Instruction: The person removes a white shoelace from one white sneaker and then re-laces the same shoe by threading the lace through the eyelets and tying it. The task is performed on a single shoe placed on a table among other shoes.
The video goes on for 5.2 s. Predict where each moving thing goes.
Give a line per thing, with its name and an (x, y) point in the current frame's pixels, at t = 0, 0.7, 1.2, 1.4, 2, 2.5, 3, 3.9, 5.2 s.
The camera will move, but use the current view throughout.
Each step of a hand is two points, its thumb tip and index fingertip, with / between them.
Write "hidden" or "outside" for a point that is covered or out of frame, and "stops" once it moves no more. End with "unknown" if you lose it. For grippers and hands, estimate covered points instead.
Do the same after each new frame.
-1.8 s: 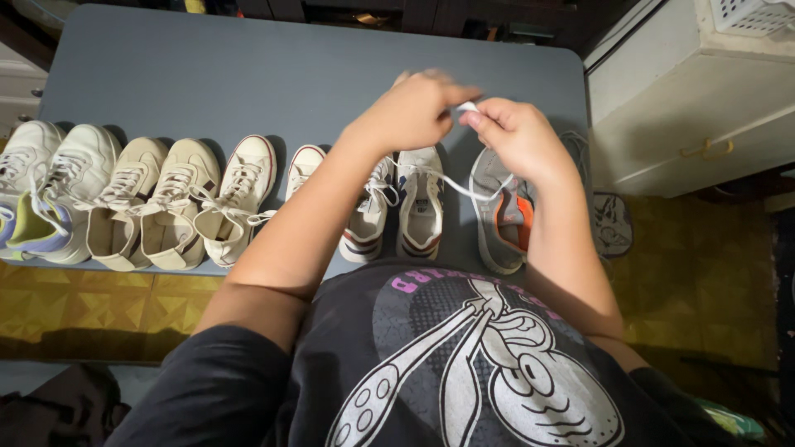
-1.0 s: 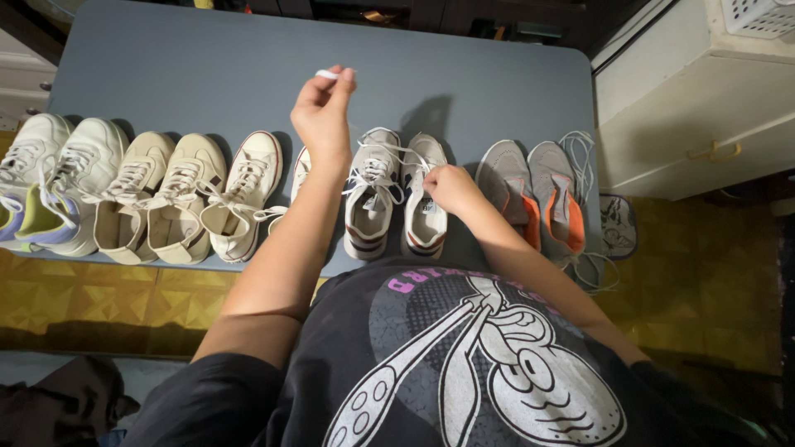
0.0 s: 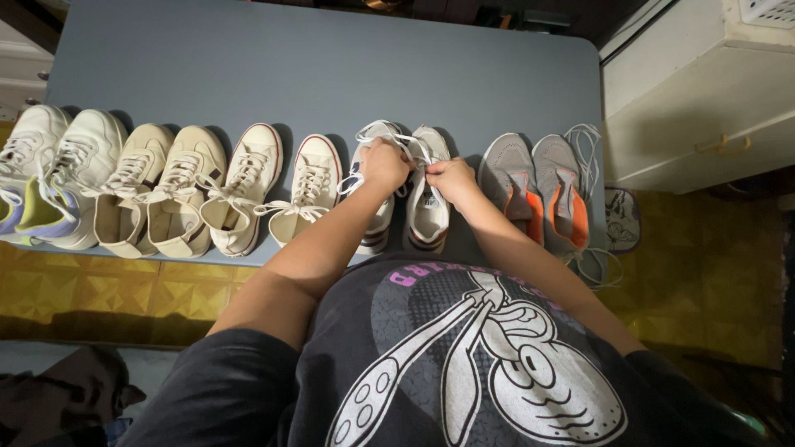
white shoelace: (400, 138) (403, 139) (423, 149) (429, 139) (432, 113) (424, 127) (444, 112) (424, 161) (475, 87)
left hand: (413, 166)/(405, 161) (419, 169)/(408, 154) (429, 180)/(424, 172) (428, 179)/(422, 169) (442, 124)/(430, 118) (428, 115)/(417, 114) (431, 146)/(427, 142) (320, 59)/(273, 36) (447, 94)/(447, 103)
right hand: (427, 178)/(429, 169) (430, 180)/(431, 173) (438, 145)/(439, 144) (445, 112)/(446, 109) (441, 156)/(441, 141) (430, 140)/(424, 146) (456, 72)/(446, 74) (413, 124)/(416, 128) (731, 40)/(688, 38)

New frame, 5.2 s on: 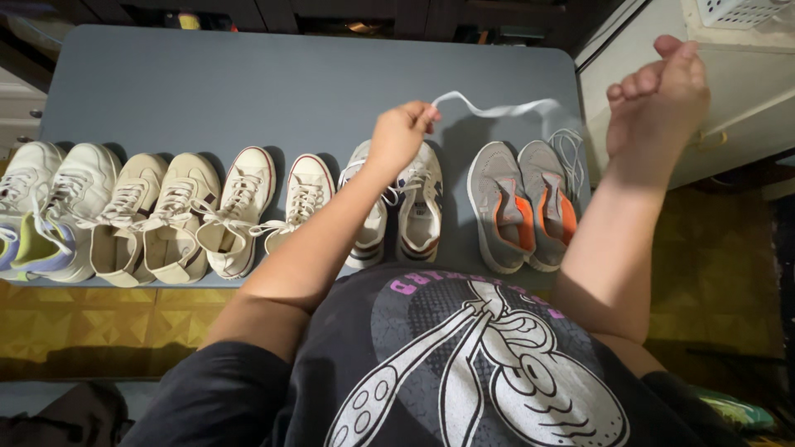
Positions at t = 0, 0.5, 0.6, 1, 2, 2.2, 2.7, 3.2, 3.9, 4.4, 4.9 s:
white shoelace: (462, 102) (438, 162) (446, 148) (460, 126) (427, 166) (427, 166) (424, 166) (433, 180) (430, 161) (421, 155) (435, 128)
left hand: (435, 109)/(436, 118) (430, 152)/(432, 148) (439, 154)/(438, 153) (426, 132)/(427, 133) (415, 197)/(410, 186) (421, 195)/(419, 184) (417, 190)/(420, 185) (417, 182)/(408, 166) (414, 188)/(413, 183) (416, 145)/(414, 138) (407, 162)/(396, 155)
right hand: (700, 46)/(660, 45) (462, 122)/(440, 135) (465, 124)/(456, 123) (551, 99)/(541, 97) (429, 179)/(434, 177) (432, 179)/(436, 178) (427, 183)/(427, 178) (437, 183)/(433, 176) (424, 197)/(430, 185) (424, 189)/(424, 173) (437, 137)/(436, 137)

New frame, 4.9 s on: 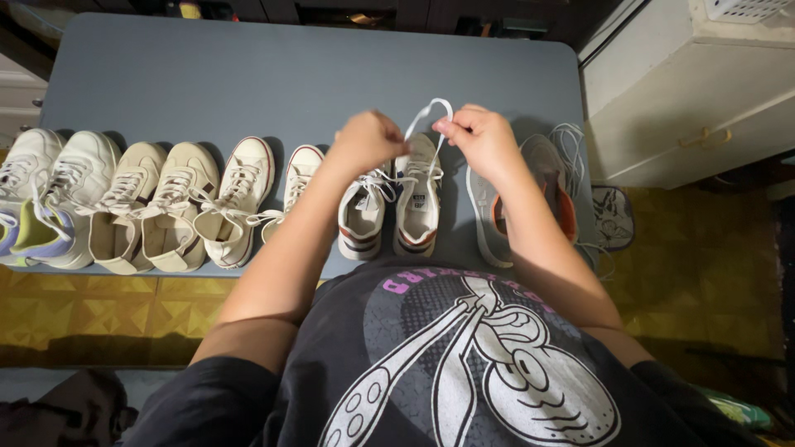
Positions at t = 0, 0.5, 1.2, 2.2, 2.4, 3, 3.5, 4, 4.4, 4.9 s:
white shoelace: (437, 118) (443, 127) (443, 125) (489, 137) (478, 159) (442, 162) (416, 144) stops
left hand: (408, 152)/(398, 145) (436, 166)/(435, 156) (444, 115)/(443, 103) (473, 80)/(473, 48) (443, 85)/(444, 79) (443, 132)/(447, 112) (402, 151)/(397, 153) (399, 173)/(396, 168) (399, 173)/(396, 169) (404, 180)/(398, 173)
right hand: (439, 126)/(439, 126) (448, 90)/(444, 90) (438, 136)/(432, 144) (578, 55)/(566, 41) (583, 57)/(582, 32) (440, 136)/(441, 129) (421, 166)/(424, 164) (416, 189)/(419, 180) stops

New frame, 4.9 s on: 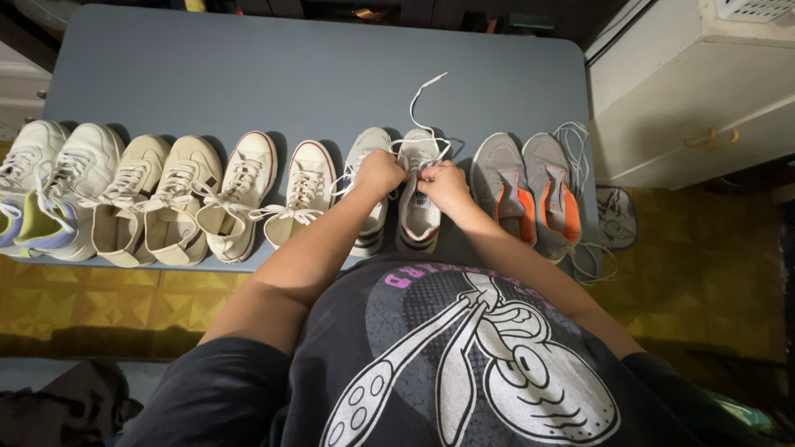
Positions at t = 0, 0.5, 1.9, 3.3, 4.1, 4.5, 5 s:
white shoelace: (422, 140) (424, 141) (399, 121) (451, 102) (494, 98) (473, 121) (425, 151)
white sneaker with navy and brown trim: (420, 192) (421, 186) (421, 186) (421, 186) (421, 186) (421, 186) (409, 173)
left hand: (408, 179)/(402, 172) (396, 160)/(394, 152) (391, 83)/(390, 85) (450, 111)/(449, 106) (454, 133)/(448, 134) (442, 147)/(439, 144) (409, 169)/(408, 163)
right hand: (417, 185)/(422, 176) (428, 170)/(431, 167) (443, 115)/(438, 108) (463, 78)/(468, 71) (590, 23)/(594, 19) (542, 30)/(538, 26) (433, 145)/(431, 142)

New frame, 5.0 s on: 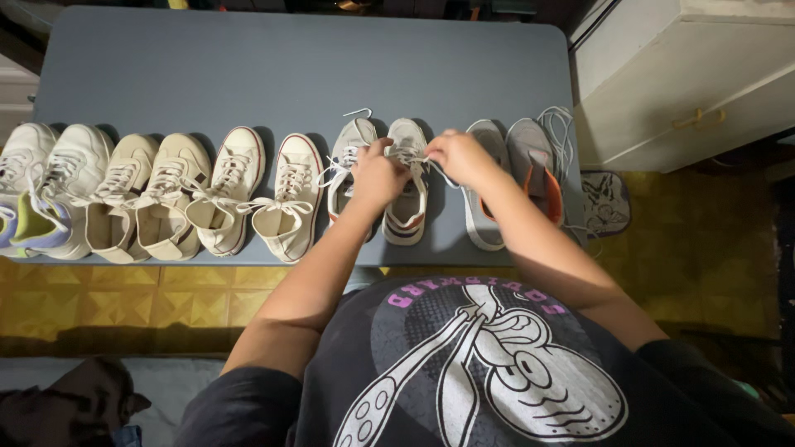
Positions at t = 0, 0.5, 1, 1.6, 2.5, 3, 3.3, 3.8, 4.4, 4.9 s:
white shoelace: (420, 159) (413, 162) (410, 159) (420, 154) (421, 137) (436, 119) (426, 128) (416, 113) (383, 111) (389, 163)
left hand: (405, 177)/(404, 172) (408, 178)/(410, 169) (410, 176)/(411, 170) (408, 148)/(402, 148) (419, 161)/(415, 153) (431, 124)/(428, 120) (422, 98)/(428, 98) (350, 89)/(346, 88) (360, 130)/(361, 133) (387, 174)/(383, 174)
right hand: (428, 153)/(426, 150) (423, 160)/(422, 157) (418, 167)/(416, 161) (434, 159)/(429, 144) (421, 110)/(414, 113) (451, 103)/(435, 93) (419, 166)/(408, 155) (429, 117)/(427, 115) (410, 126)/(406, 113) (412, 178)/(411, 173)

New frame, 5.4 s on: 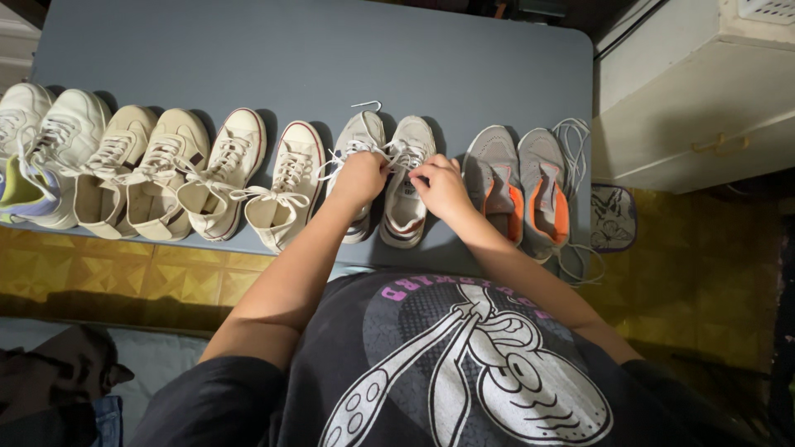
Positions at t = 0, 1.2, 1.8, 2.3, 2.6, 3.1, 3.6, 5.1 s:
white shoelace: (400, 156) (397, 154) (413, 148) (427, 145) (417, 112) (420, 112) (378, 148) (461, 127)
left hand: (387, 169)/(384, 167) (386, 174)/(384, 169) (420, 163)/(417, 149) (443, 130)/(437, 121) (419, 126)/(412, 97) (419, 133)/(413, 123) (342, 119)/(342, 122) (414, 185)/(414, 183)
right hand: (414, 180)/(413, 176) (405, 179)/(409, 174) (428, 146)/(431, 143) (423, 164)/(421, 150) (425, 142)/(420, 141) (417, 90)/(413, 87) (409, 162)/(419, 159) (552, 35)/(552, 35)

